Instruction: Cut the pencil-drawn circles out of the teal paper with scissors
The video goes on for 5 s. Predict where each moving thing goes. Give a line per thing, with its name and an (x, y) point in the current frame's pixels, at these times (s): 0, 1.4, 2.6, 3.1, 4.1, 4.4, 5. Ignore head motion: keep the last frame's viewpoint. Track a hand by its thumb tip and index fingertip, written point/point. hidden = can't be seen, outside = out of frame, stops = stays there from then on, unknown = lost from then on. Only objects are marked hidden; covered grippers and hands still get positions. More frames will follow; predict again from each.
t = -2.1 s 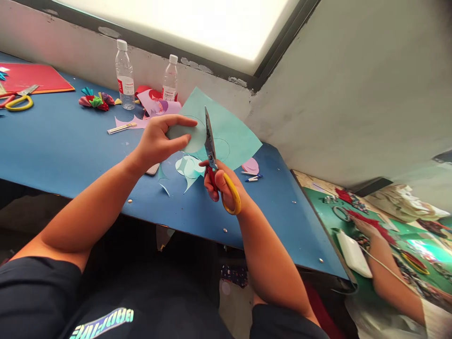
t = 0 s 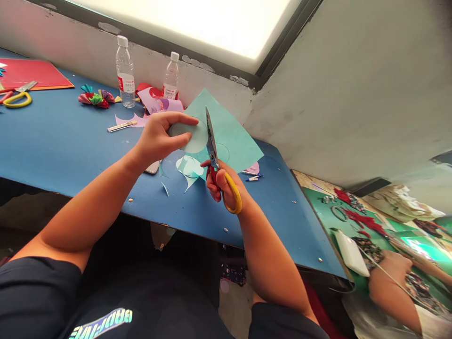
teal paper sheet with drawn circles: (218, 136) (214, 127) (210, 131) (209, 131) (206, 132) stops
left hand: (189, 140)/(197, 129) (210, 132)/(186, 148) (208, 141)/(193, 151) (208, 140)/(195, 151) (205, 140)/(192, 147) (204, 139)/(191, 147) (203, 134)/(184, 148)

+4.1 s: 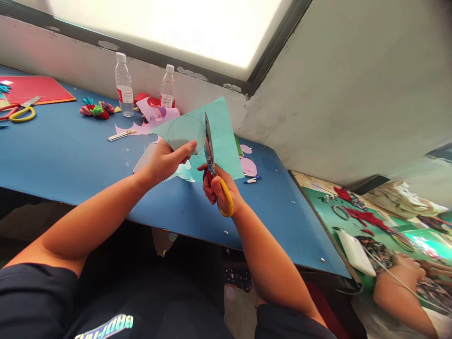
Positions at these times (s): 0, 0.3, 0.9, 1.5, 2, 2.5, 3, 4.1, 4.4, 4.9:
left hand: (201, 146)/(189, 153) (200, 145)/(188, 153) (199, 141)/(182, 154) (196, 142)/(181, 153) (195, 141)/(181, 152) (194, 138)/(180, 150) (194, 137)/(180, 149) (199, 148)/(189, 153) stops

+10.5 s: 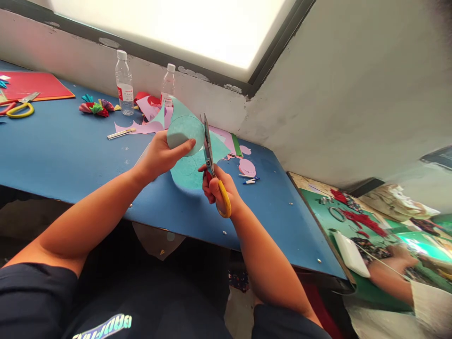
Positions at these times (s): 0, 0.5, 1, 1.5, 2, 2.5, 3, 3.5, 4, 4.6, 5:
left hand: (197, 145)/(182, 150) (197, 139)/(182, 151) (197, 138)/(179, 151) (194, 133)/(179, 149) (198, 138)/(181, 149) (200, 141)/(183, 150) stops

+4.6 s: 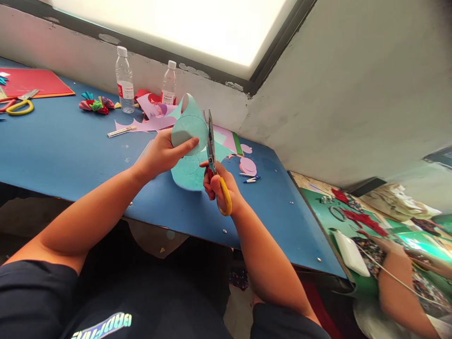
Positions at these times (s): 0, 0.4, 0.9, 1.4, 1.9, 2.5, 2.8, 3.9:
left hand: (202, 141)/(183, 151) (202, 140)/(183, 151) (199, 138)/(183, 150) stops

